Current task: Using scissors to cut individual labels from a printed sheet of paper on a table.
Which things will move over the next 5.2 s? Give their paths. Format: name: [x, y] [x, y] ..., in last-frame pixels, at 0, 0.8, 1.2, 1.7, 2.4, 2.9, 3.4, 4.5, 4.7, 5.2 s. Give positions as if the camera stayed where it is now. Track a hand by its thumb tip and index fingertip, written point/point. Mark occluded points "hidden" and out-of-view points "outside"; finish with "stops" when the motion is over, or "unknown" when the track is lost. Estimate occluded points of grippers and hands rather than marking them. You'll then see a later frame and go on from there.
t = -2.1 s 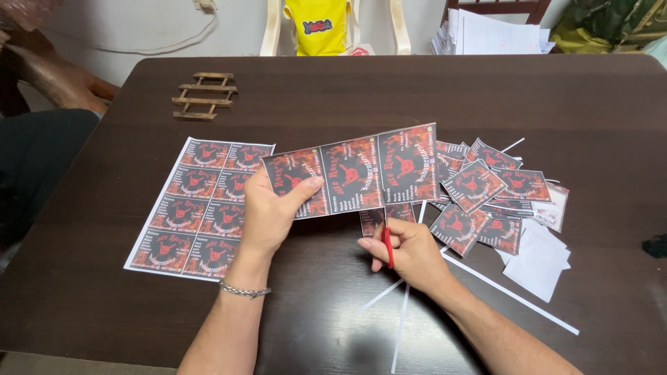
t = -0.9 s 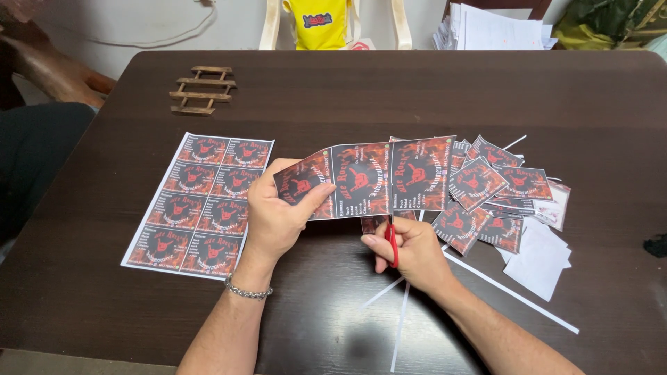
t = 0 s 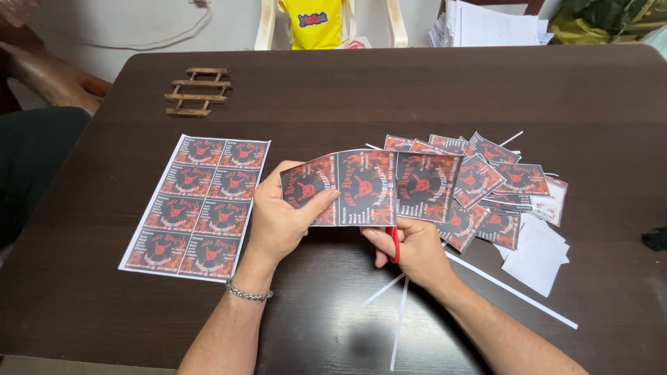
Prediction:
red-handled scissors: [394, 235] [400, 241] [404, 244] [406, 246] [390, 229] [370, 251] [373, 250] stops
red and black label: [426, 186] [429, 188] [432, 190] [429, 184] [447, 189] stops
red and black label: [367, 187] [374, 196] [376, 199] [380, 205] [358, 172] [379, 176] [383, 180] [386, 179] [395, 191] [397, 193]
red and black label: [311, 190] [317, 194] [321, 196] [325, 200] [302, 181] [325, 190] [329, 193] [332, 195] [342, 200] [343, 202]
left hand: [334, 190]/[319, 176] [341, 195]/[326, 181] [344, 197]/[330, 183] [348, 205]/[336, 188] [320, 179]/[309, 172] [343, 192]/[317, 164] [346, 194]/[323, 164] [343, 194]/[323, 163] [355, 203]/[335, 167] [356, 205]/[336, 169]
right hand: [366, 233]/[367, 240] [375, 233]/[374, 231] [375, 238]/[375, 226] [376, 234]/[380, 221] [364, 234]/[366, 235] [347, 271]/[351, 266] [349, 266]/[354, 264] [347, 264]/[356, 269] [350, 259]/[357, 264] [350, 258]/[358, 266]

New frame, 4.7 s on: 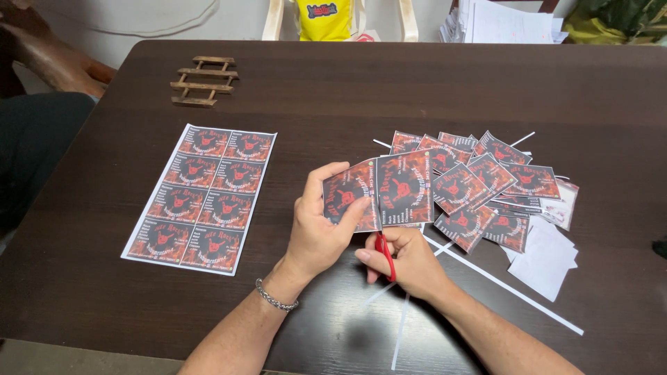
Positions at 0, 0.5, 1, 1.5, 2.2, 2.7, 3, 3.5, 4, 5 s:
red-handled scissors: [384, 247] [384, 247] [390, 250] [386, 251] [383, 255] [384, 261] [387, 260] [418, 226] [378, 280] [382, 271]
red and black label: [404, 189] [406, 190] [412, 198] [409, 203] [399, 207] [405, 219] [411, 223] [401, 207] stops
red and black label: [350, 196] [351, 197] [360, 207] [353, 213] [347, 225] [349, 226] [355, 232] [345, 197] [366, 221] [366, 221]
left hand: [363, 200]/[345, 162] [365, 202]/[346, 164] [374, 210]/[355, 173] [364, 208]/[341, 169] [360, 199]/[341, 166] [362, 201]/[342, 167] [368, 208]/[351, 171] [333, 181]/[318, 150] [266, 217]/[233, 202] [244, 238]/[236, 248]
right hand: [355, 256]/[362, 261] [355, 254]/[363, 263] [362, 251]/[370, 262] [362, 253]/[366, 261] [358, 263]/[359, 263] [356, 259]/[363, 273] [360, 260]/[370, 270] [388, 235]/[385, 238] [350, 298]/[368, 282] [355, 288]/[368, 274]

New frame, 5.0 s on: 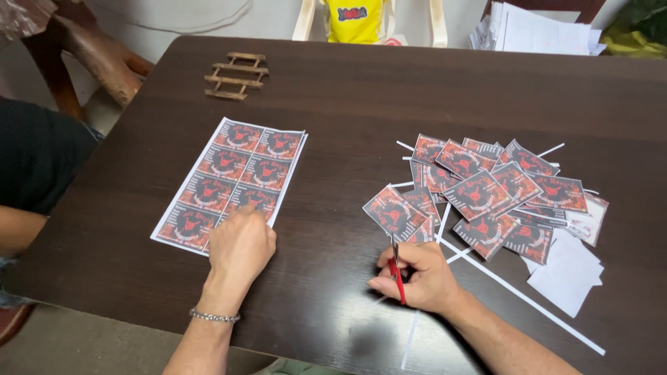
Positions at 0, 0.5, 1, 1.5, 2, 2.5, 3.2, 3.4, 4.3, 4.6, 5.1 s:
red-handled scissors: [396, 269] [413, 236] [413, 234] [480, 195] [496, 192] [406, 224] [414, 218] stops
printed sheet of eight labels: [236, 182] [241, 170] [378, 204] [405, 175] [405, 167] [296, 65] [325, 73] [317, 72] stops
printed sheet of eight labels: hidden [208, 201] [275, 197] [246, 193] [226, 193] stops
left hand: [263, 228]/[255, 237] [259, 212]/[260, 215] [386, 270]/[382, 274] [280, 234]/[247, 208] [364, 212]/[358, 215] [301, 154]/[295, 155] [315, 162]/[306, 166] [310, 159]/[301, 164] [310, 159]/[302, 161] stops
right hand: [368, 283]/[382, 270] [388, 243]/[386, 236] [384, 229]/[391, 215] [443, 194]/[461, 183] [455, 182]/[476, 173] [385, 236]/[388, 224] [389, 228]/[392, 220] [389, 229]/[392, 222] [387, 230]/[391, 223] [388, 231]/[391, 224] [387, 228]/[391, 230]

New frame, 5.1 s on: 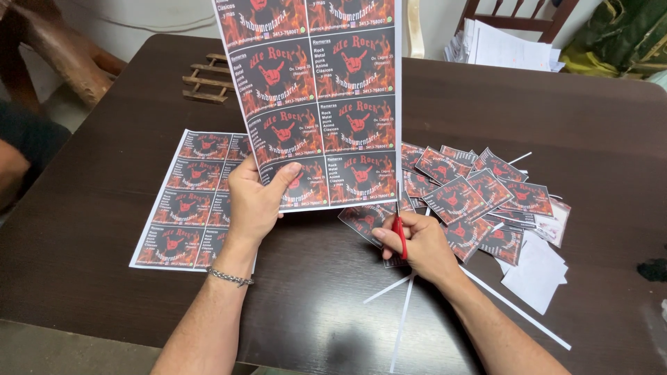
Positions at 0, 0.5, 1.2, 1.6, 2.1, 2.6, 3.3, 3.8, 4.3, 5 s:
red-handled scissors: [398, 223] [399, 223] [403, 225] [408, 232] [407, 235] [413, 240] [423, 232] [427, 227] [427, 226] [436, 223]
printed sheet of eight labels: [314, 81] [313, 81] [326, 87] [342, 96] [342, 98] [353, 108] [364, 118] [370, 127] [370, 131] [378, 146]
left hand: [297, 162]/[288, 164] [297, 163]/[288, 165] [302, 166]/[294, 170] [313, 171]/[303, 174] [311, 172]/[302, 174] [318, 179]/[309, 182] [325, 187]/[316, 189] [330, 192]/[321, 192] [330, 193]/[321, 193] [334, 200]/[325, 200]
right hand: [374, 234]/[378, 235] [374, 233]/[379, 237] [377, 228]/[382, 233] [381, 230]/[381, 223] [382, 228]/[381, 220] [388, 230]/[387, 216] [384, 223]/[388, 204] [388, 221]/[394, 200] [394, 219]/[399, 201] [399, 213]/[406, 200]

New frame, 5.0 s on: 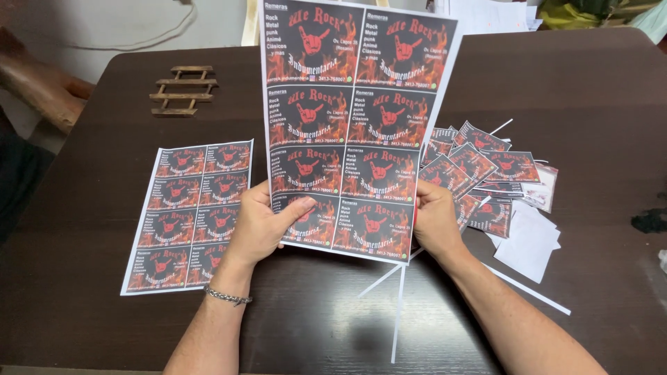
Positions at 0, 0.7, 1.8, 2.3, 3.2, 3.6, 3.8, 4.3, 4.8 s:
red-handled scissors: [417, 208] [420, 207] hidden [401, 206] [411, 213] [412, 213] [416, 211] [417, 207] [421, 200]
printed sheet of eight labels: [347, 139] [351, 147] [362, 158] [332, 182] [335, 196] [336, 198] [339, 202] [340, 206] [342, 212]
left hand: [310, 201]/[302, 201] [314, 206]/[305, 204] [322, 213]/[316, 210] [297, 185]/[295, 178] [311, 196]/[299, 202] [309, 201]/[298, 204] [317, 200]/[306, 203] [319, 203]/[308, 204] [324, 207]/[313, 205]
right hand: [378, 204]/[383, 190] [383, 199]/[388, 183] [393, 191]/[399, 173] [379, 211]/[381, 199] [374, 207]/[376, 190] [376, 207]/[379, 190] [377, 206]/[381, 188] [380, 204]/[383, 187] [386, 198]/[390, 183]

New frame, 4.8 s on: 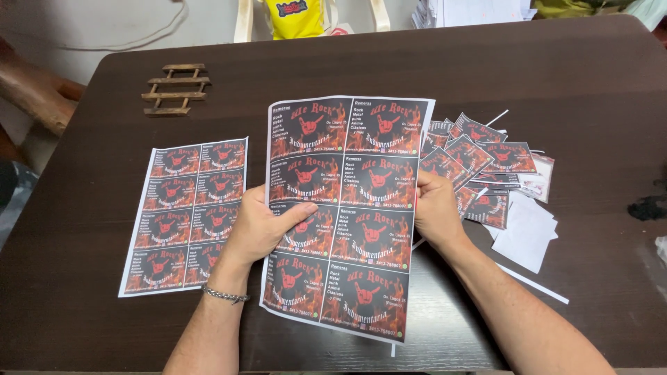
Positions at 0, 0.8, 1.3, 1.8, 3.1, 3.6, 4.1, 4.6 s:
red-handled scissors: [418, 194] [422, 192] [426, 189] [463, 150] [382, 205] [374, 207] [378, 204] [373, 215]
printed sheet of eight labels: [339, 208] [342, 214] [343, 217] [340, 221] [230, 146] [236, 146] [227, 141] [224, 147]
left hand: [320, 204]/[309, 202] [322, 211]/[314, 205] [320, 216]/[312, 210] [315, 220]/[309, 210] [294, 181]/[315, 194] [304, 188]/[311, 203] [299, 186]/[308, 199] [295, 185]/[305, 198]
right hand: [382, 193]/[386, 178] [385, 190]/[390, 174] [389, 185]/[395, 168] [457, 142]/[435, 146] [359, 223]/[356, 213] [351, 223]/[348, 214] [356, 219]/[352, 211] [351, 235]/[349, 223]

